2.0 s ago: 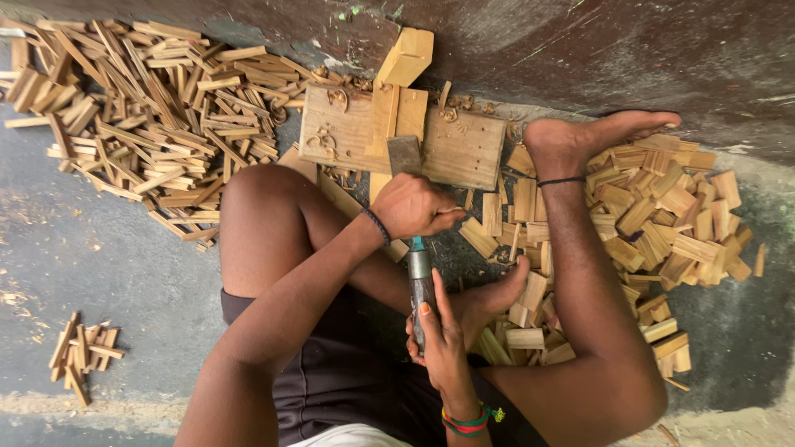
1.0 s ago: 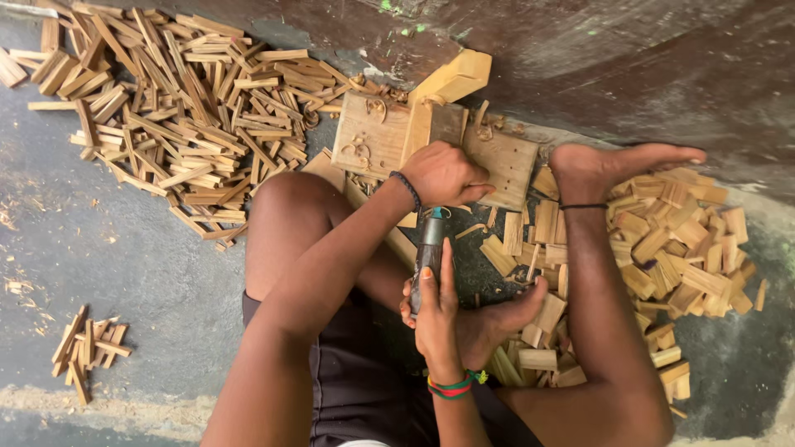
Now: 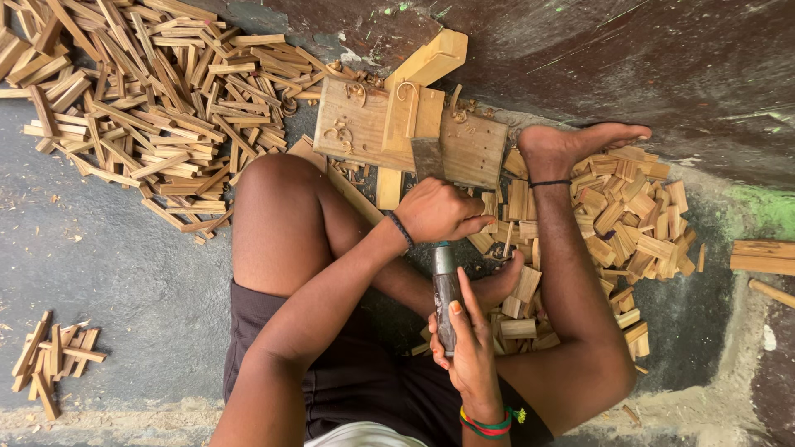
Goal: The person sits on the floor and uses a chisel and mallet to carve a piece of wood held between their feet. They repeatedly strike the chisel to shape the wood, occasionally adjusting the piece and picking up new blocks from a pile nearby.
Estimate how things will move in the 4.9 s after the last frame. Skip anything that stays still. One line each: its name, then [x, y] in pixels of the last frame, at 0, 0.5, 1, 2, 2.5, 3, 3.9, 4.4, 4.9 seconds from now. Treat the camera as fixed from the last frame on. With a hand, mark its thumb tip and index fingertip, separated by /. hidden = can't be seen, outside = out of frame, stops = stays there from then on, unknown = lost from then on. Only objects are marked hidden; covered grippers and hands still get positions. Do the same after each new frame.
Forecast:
wide chisel with teal neck and dark handle: [442, 247] [439, 245] [429, 240] [428, 195] [425, 199] [455, 198] [445, 241] [456, 244] [462, 240]
left hand: [488, 223]/[470, 218] [485, 216]/[457, 216] [474, 218]/[447, 214] [476, 180]/[453, 169] [452, 181]/[438, 165] [409, 139]/[398, 106] [411, 141]/[403, 112] [406, 139]/[400, 109] [417, 149]/[404, 85]
right hand: [454, 303]/[461, 270] [450, 302]/[457, 268] [429, 300]/[443, 266] [418, 249]/[437, 217] [433, 245]/[439, 215] [472, 256]/[467, 225] [442, 288]/[458, 261] [452, 293]/[470, 265] [455, 295]/[475, 265]

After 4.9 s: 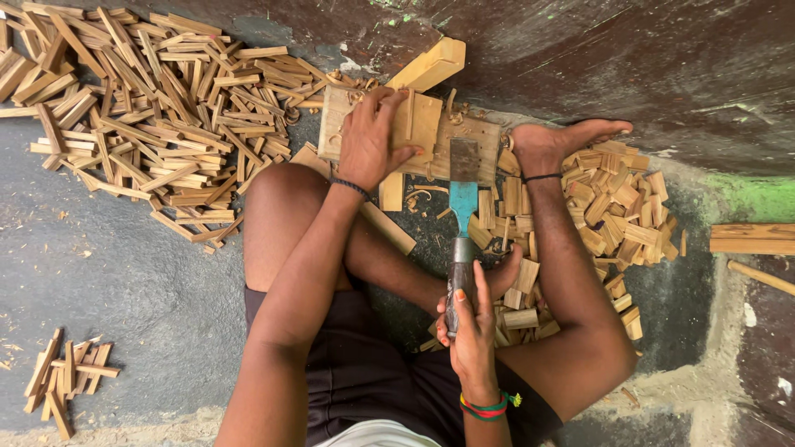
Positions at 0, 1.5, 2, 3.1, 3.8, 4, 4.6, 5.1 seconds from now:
wide chisel with teal neck and dark handle: [462, 238] [429, 240] [423, 226] [423, 200] [457, 235] stops
left hand: [415, 153]/[400, 92] [468, 223]/[442, 216] [462, 213]/[436, 205] [458, 177]/[447, 166] [414, 164]/[413, 106] [413, 161]/[404, 95] [411, 155]/[398, 94] [414, 144]/[392, 95]
right hand: [460, 291]/[476, 262] [432, 296]/[445, 264] [418, 280]/[435, 249] [433, 249]/[438, 219] [456, 284]/[468, 257] stops

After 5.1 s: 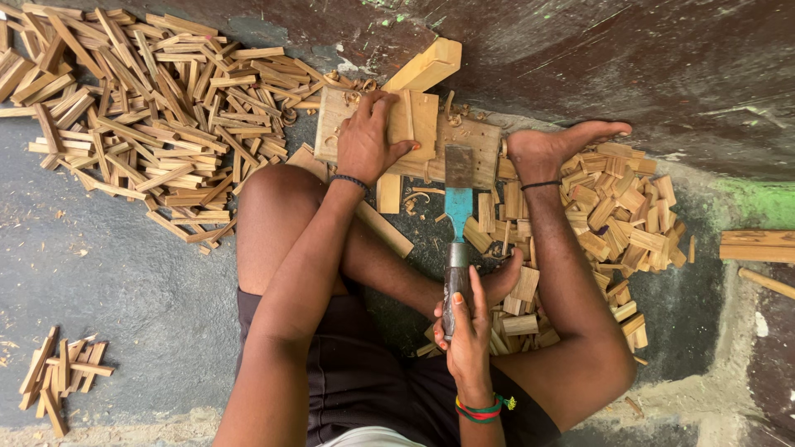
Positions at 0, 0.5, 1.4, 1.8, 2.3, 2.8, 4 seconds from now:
wide chisel with teal neck and dark handle: [458, 243] [461, 244] [457, 243] [452, 245] [439, 248] [433, 247] [425, 223]
left hand: [415, 148]/[393, 99] [413, 151]/[410, 113] [415, 155]/[410, 94] [472, 221]/[465, 188] [477, 233]/[462, 225] [476, 222]/[454, 218] [465, 208]/[439, 198]
right hand: [458, 295]/[470, 267] [459, 296]/[473, 268] [456, 298]/[471, 269] [460, 301]/[466, 270] [455, 303]/[458, 271] [443, 303]/[450, 270] [423, 282]/[437, 251]

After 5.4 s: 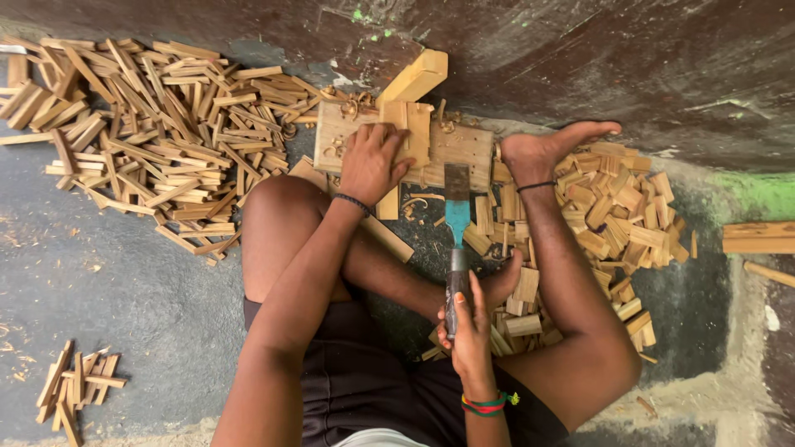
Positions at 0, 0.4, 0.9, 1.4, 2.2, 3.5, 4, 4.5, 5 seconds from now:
wide chisel with teal neck and dark handle: [457, 250] [459, 246] [469, 247] [439, 248] [429, 243] [421, 200] [453, 227] [437, 245] [436, 242]
left hand: [413, 160]/[406, 131] [406, 154]/[398, 134] [406, 151]/[387, 113] [478, 238]/[464, 213] [466, 219]/[445, 213] [458, 183]/[441, 175] [492, 214]/[477, 204] [476, 223]/[461, 219] [477, 220]/[460, 216]
right hand: [460, 294]/[470, 270] [461, 291]/[471, 268] [468, 297]/[478, 272] [451, 305]/[456, 277] [443, 298]/[447, 270] [417, 255]/[429, 230] [458, 278]/[463, 253] [446, 299]/[452, 271] [451, 296]/[453, 269]

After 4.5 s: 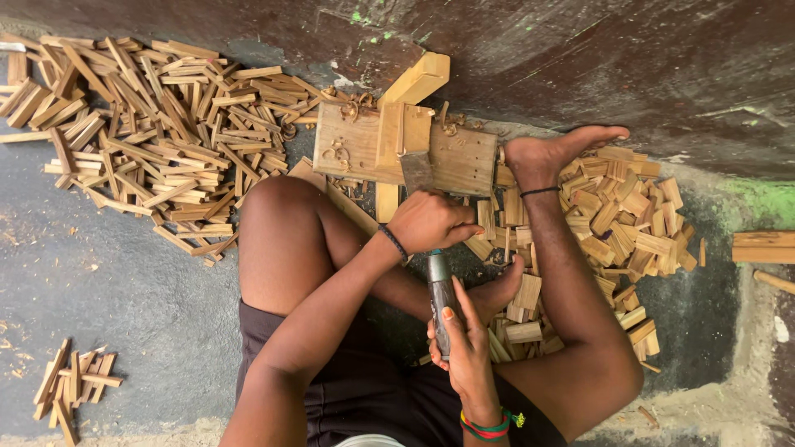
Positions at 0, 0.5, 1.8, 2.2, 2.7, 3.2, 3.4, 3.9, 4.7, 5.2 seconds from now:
wide chisel with teal neck and dark handle: [436, 253] [435, 250] [429, 247] [428, 242] [428, 235] [420, 215] [416, 206] [476, 240] [461, 247] [422, 265]
left hand: [477, 232]/[461, 227] [477, 229]/[460, 223] [471, 221]/[450, 214] [469, 217]/[447, 210] [470, 210]/[450, 202] [463, 189]/[444, 184] [464, 182]/[450, 175] [402, 166]/[389, 136] [407, 159]/[386, 121] [461, 253]/[447, 236]
right hand: [445, 310]/[452, 279] [449, 307]/[453, 277] [435, 301]/[444, 270] [433, 296]/[440, 264] [431, 290]/[439, 260] [417, 266]/[429, 240] [410, 255]/[419, 229] [464, 287]/[474, 265] [456, 296]/[468, 273] [434, 320]/[439, 290]

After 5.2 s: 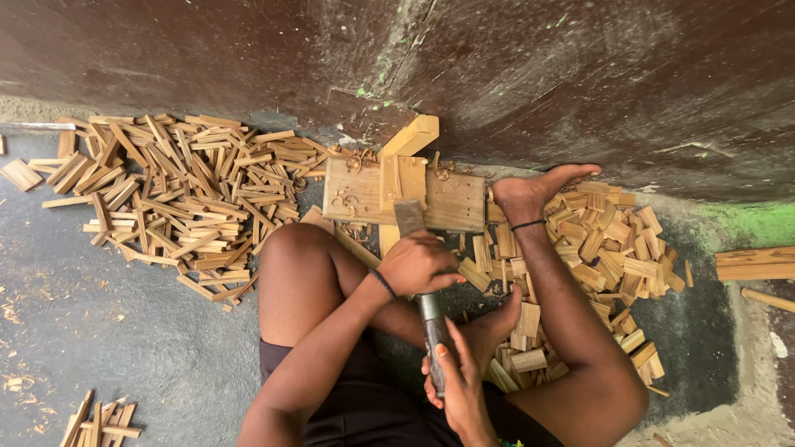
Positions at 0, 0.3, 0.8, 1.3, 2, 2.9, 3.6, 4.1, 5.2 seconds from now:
wide chisel with teal neck and dark handle: [426, 297] [426, 292] [426, 286] [421, 284] [407, 262] [433, 262] [413, 256] [413, 248] [462, 274]
left hand: [460, 282]/[446, 268] [458, 273]/[440, 267] [455, 264]/[437, 261] [453, 262]/[431, 256] [438, 241]/[421, 235] [462, 249]/[443, 248] [448, 226]/[428, 231] [450, 223]/[428, 226] [414, 201]/[391, 183]
right hand: [441, 348]/[444, 321] [440, 340]/[442, 315] [436, 338]/[439, 313] [424, 337]/[432, 309] [405, 307]/[413, 284] [430, 305]/[432, 288] [410, 301]/[412, 287] [407, 294]/[409, 279] [450, 328]/[452, 316]

